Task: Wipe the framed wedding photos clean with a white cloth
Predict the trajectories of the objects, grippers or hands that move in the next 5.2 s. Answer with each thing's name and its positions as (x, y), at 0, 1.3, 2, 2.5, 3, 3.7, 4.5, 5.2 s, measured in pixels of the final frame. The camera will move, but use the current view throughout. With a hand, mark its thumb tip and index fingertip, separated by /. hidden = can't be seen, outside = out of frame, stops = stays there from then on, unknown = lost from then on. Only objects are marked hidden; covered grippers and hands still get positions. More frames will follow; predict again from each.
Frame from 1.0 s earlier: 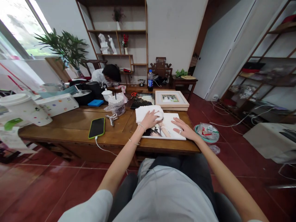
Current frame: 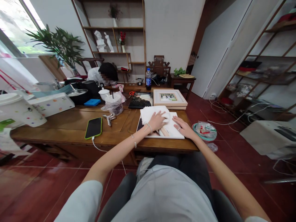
white cloth: (155, 115) (164, 139) (161, 113) (156, 134) (155, 113) (151, 121) (141, 133) (143, 120)
left hand: (166, 123)/(167, 120) (176, 150)/(177, 147) (170, 123)/(171, 120) (163, 147)/(166, 145) (163, 119)/(164, 118) (159, 129)/(161, 126) (146, 146)/(149, 148) (150, 127)/(152, 127)

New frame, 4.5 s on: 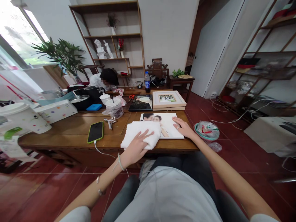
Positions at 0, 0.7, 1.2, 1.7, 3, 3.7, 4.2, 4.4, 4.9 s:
white cloth: (141, 134) (143, 121) (147, 124) (148, 120) (162, 137) (162, 114) (138, 125) (141, 123) (161, 126)
left hand: (146, 147)/(149, 149) (150, 128)/(152, 128) (156, 131)/(156, 132) (156, 128)/(158, 128) (173, 149)/(173, 146) (173, 119)/(172, 119) (147, 131)/(149, 131) (151, 131)/(153, 129) (172, 136)/(173, 133)

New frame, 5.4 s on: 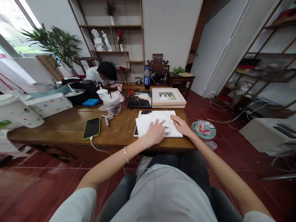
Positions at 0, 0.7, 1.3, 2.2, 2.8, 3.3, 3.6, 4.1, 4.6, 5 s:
white cloth: (153, 124) (155, 133) (144, 112) (145, 124) (141, 120) (141, 123) (143, 111) (140, 133) (146, 114) (147, 116)
left hand: (165, 132)/(166, 130) (162, 145)/(165, 144) (152, 120)/(148, 119) (147, 134)/(152, 135) (143, 128)/(146, 128) (144, 132)/(148, 131) (148, 119)/(151, 117) (143, 148)/(146, 148) (153, 122)/(155, 120) (155, 124)/(157, 121)

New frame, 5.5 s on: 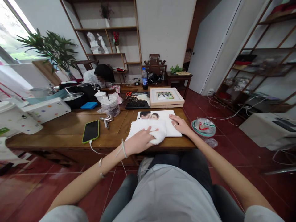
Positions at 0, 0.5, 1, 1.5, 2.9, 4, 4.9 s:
white cloth: (147, 131) (145, 115) (153, 129) (156, 117) (142, 113) stops
left hand: (154, 142)/(154, 142) (152, 122)/(155, 120) (160, 139)/(163, 136) (167, 125)/(169, 121) (151, 119)/(152, 116) (147, 119)/(148, 118) (148, 120)/(148, 121)

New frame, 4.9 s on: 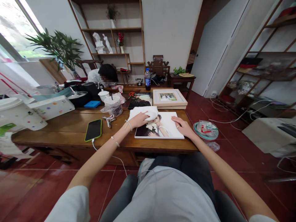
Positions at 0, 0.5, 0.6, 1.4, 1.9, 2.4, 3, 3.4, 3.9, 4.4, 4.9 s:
white cloth: (143, 115) (140, 128) (139, 136) (148, 117) (149, 133) (154, 114) (161, 137) (157, 118) (165, 133) (158, 119) (161, 114)
left hand: (150, 121)/(150, 122) (147, 137)/(149, 138) (146, 145)/(147, 147) (157, 125)/(159, 124) (159, 143)/(161, 142) (165, 121)/(165, 119) (171, 149)/(171, 145) (169, 126)/(169, 122) (178, 142)/(178, 138) (171, 125)/(171, 122) (171, 118)/(170, 117)

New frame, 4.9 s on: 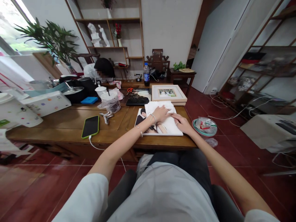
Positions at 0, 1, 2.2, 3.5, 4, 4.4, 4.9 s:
white cloth: (160, 110) (156, 112) (152, 113) (146, 128) (143, 118) (142, 112) (137, 132)
left hand: (170, 114)/(169, 114) (169, 119)/(168, 116) (161, 121)/(162, 119) (155, 140)/(156, 138) (152, 125)/(155, 123) (152, 119)/(154, 116) (145, 143)/(149, 143)

